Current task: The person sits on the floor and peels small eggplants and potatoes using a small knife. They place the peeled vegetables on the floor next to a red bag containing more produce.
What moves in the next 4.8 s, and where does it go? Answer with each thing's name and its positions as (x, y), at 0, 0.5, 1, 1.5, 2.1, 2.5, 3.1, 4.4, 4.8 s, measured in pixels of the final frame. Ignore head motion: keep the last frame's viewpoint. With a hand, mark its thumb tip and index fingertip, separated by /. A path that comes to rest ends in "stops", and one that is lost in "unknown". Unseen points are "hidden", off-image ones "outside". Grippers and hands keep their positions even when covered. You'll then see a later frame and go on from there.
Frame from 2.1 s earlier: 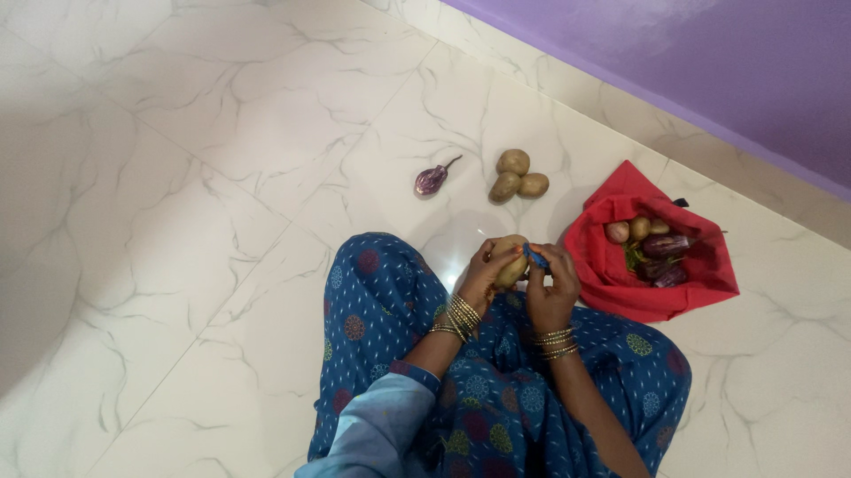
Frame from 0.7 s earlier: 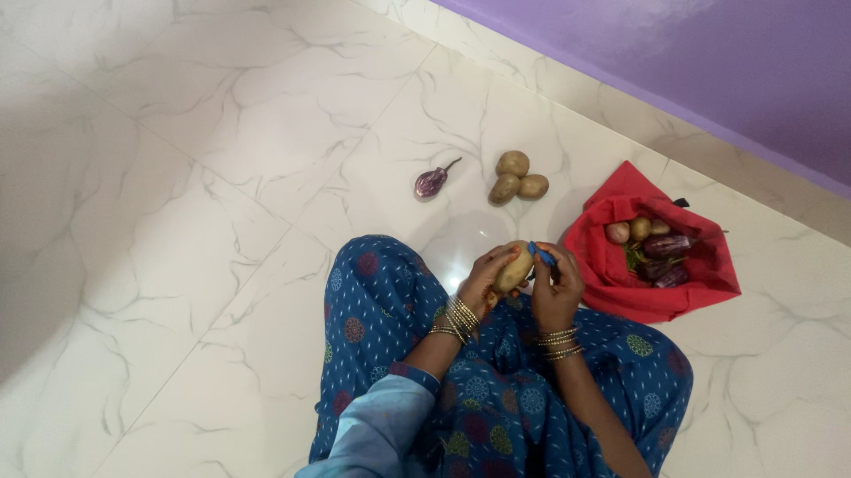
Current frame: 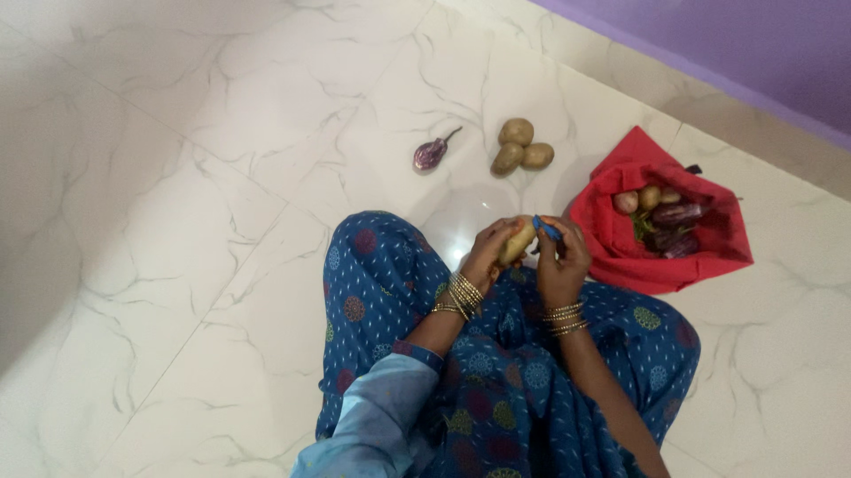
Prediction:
small blue knife: (547, 228) (543, 229) (523, 238) (520, 239) (520, 239) (525, 235) (524, 235) (527, 234) (537, 230)
left hand: (515, 224)/(526, 223) (510, 219)/(525, 220) (495, 209)/(516, 214) (490, 206)/(514, 216) (495, 210)/(513, 213) (499, 214)/(516, 213) (498, 213)/(512, 210) (503, 217)/(512, 215) (507, 225)/(518, 224)
right hand: (542, 229)/(543, 220) (540, 230)/(541, 220) (523, 237)/(520, 225) (521, 238)/(516, 225) (522, 239)/(517, 226) (527, 235)/(523, 221) (526, 235)/(522, 221) (527, 234)/(526, 223) (535, 230)/(533, 220)

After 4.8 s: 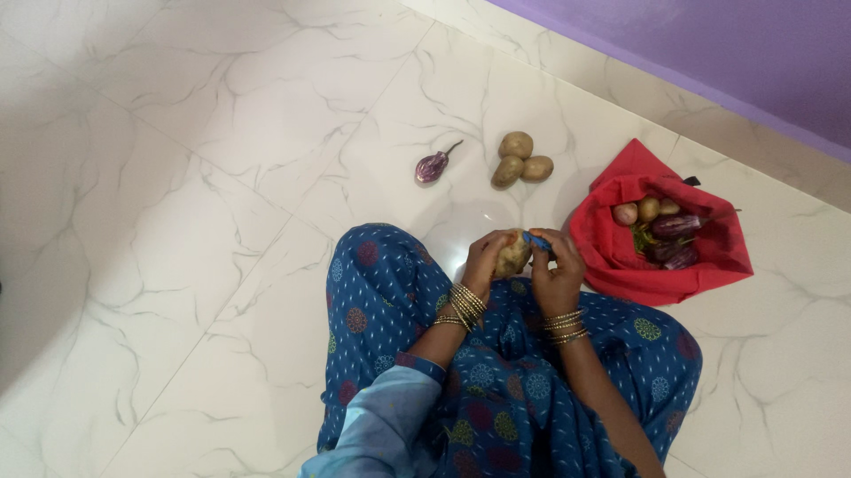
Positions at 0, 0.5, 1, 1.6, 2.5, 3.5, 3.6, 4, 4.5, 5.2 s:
large brown potato: (512, 254) (512, 254) (512, 252) (509, 248) (507, 246) (508, 242) (510, 244) (508, 238) (516, 233) (523, 229)
left hand: (508, 236)/(519, 235) (509, 237)/(520, 238) (506, 233)/(520, 237) (503, 228)/(516, 228) (501, 227)/(512, 225) (507, 227)/(513, 222) (509, 229)/(514, 225) (509, 230)/(506, 224) (515, 232)/(512, 223) (515, 232)/(519, 226)

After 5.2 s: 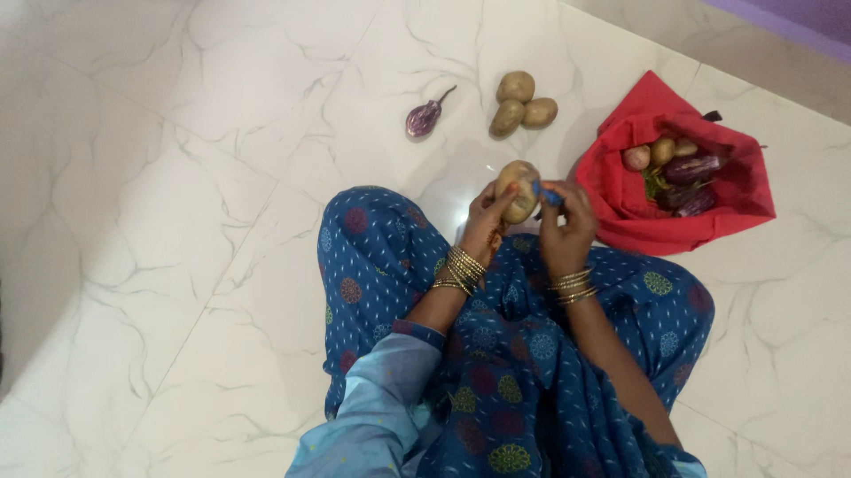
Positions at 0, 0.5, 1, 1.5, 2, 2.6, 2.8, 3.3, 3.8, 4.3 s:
large brown potato: (517, 191) (511, 202) (496, 195) (491, 195) (505, 195) (545, 142) (542, 141) (535, 160) stops
small blue knife: (547, 194) (539, 199) (517, 203) (511, 206) (533, 185) (559, 163) (553, 163) (544, 222) (559, 228) (623, 213)
left hand: (514, 186)/(520, 178) (511, 196)/(514, 188) (481, 182)/(506, 186) (476, 180)/(500, 181) (510, 186)/(500, 189) (548, 149)/(532, 134) (540, 152)/(521, 128) (486, 262)/(479, 254) (487, 258)/(479, 244) (542, 249)/(537, 242)
right hand: (545, 196)/(544, 187) (535, 199)/(534, 188) (516, 205)/(512, 191) (511, 205)/(508, 192) (525, 184)/(524, 176) (553, 160)/(556, 153) (548, 159)/(549, 152) (535, 218)/(537, 207) (552, 231)/(553, 220) (619, 211)/(622, 202)

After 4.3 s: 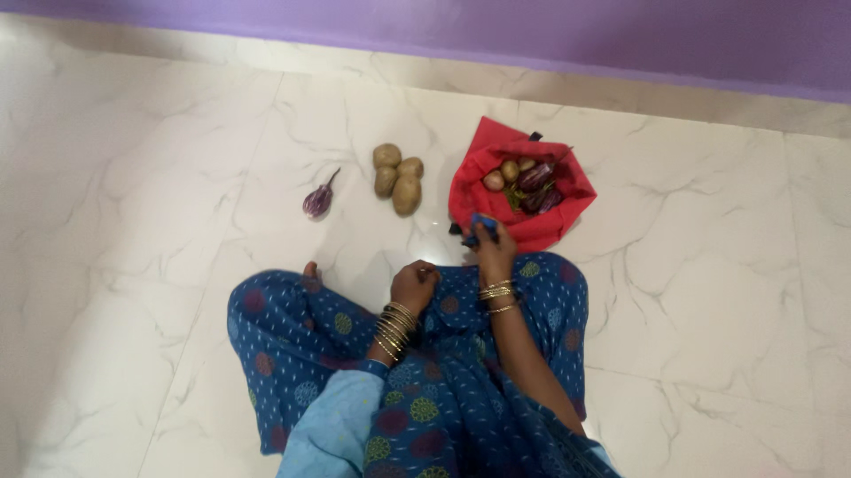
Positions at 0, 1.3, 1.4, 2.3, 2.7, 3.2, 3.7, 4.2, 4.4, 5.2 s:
small blue knife: (483, 224) (517, 216) (482, 228) (402, 293) (407, 291) (402, 287) (401, 278) (396, 277) (398, 270) (397, 280)
small purple striped eggplant: (537, 175) (487, 204) (444, 225) (398, 267) (401, 267) (402, 261) (399, 262) stops
left hand: (437, 273)/(433, 270) (480, 201)/(485, 197) (435, 216)/(447, 216) (390, 278)/(397, 254) (399, 282)/(397, 251) (391, 278)/(394, 249) (387, 276)/(392, 248) (390, 276)/(393, 246) (395, 281)/(395, 252) (387, 275)/(389, 247)
right hand: (479, 224)/(479, 216) (512, 215)/(511, 207) (476, 231)/(475, 219) (415, 297)/(402, 280) (415, 294)/(406, 276) (413, 292)/(402, 274) (414, 284)/(399, 266) (407, 283)/(395, 265) (410, 276)/(398, 258) (408, 286)/(396, 267)

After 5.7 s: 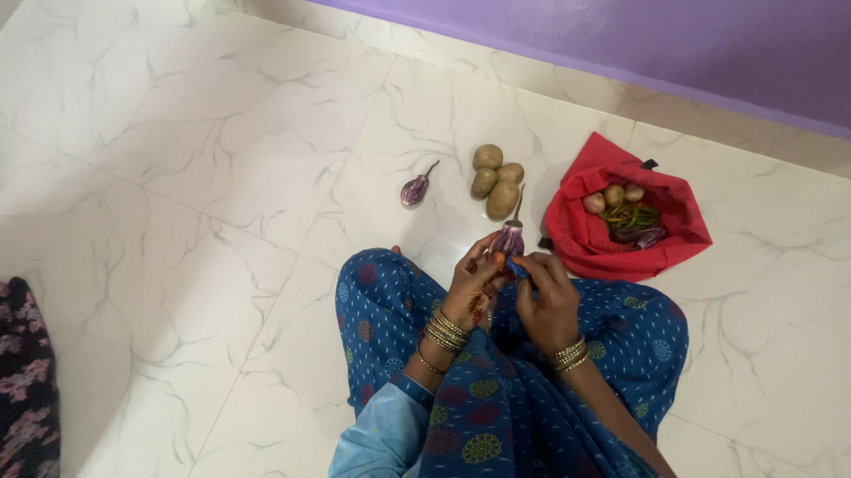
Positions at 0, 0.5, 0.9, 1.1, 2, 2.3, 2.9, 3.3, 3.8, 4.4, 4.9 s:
small purple striped eggplant: (508, 244) (507, 246) (509, 247) (508, 246) (511, 249) (512, 254) (508, 265) (502, 258) (502, 258) (504, 260) (508, 270)
left hand: (500, 257)/(503, 233) (501, 258)/(502, 236) (496, 252)/(507, 237) (497, 252)/(507, 234) (503, 254)/(510, 237) (504, 256)/(516, 245) (497, 250)/(514, 253) (488, 247)/(507, 252) (488, 248)/(505, 248) (491, 250)/(507, 248) (500, 253)/(517, 256)

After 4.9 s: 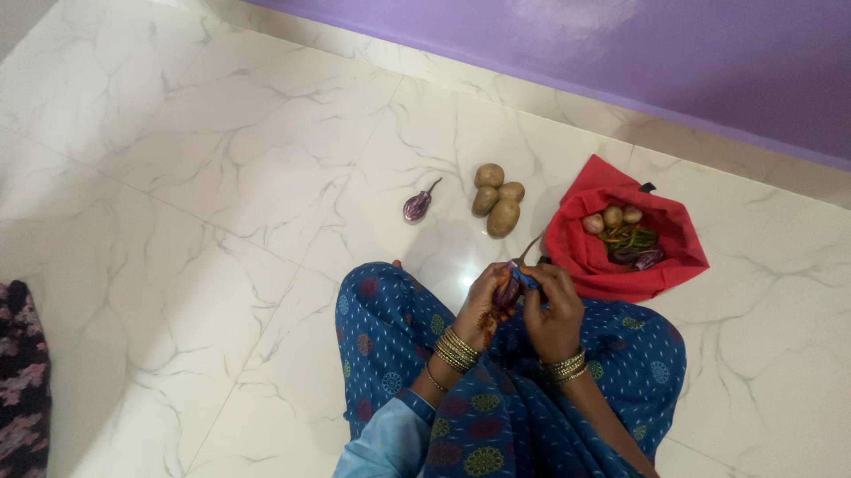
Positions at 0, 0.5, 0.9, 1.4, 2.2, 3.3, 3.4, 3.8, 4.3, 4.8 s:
small blue knife: (524, 279) (515, 290) (512, 290) (517, 283) (512, 290) (508, 290) (510, 289) (515, 283) (518, 281) (520, 275)
right hand: (533, 285)/(527, 266) (524, 295)/(514, 275) (521, 296)/(513, 277) (525, 292)/(519, 272) (520, 294)/(512, 276) (518, 299)/(508, 280) (521, 297)/(511, 277) (525, 291)/(518, 272) (526, 285)/(520, 270) (528, 281)/(522, 264)

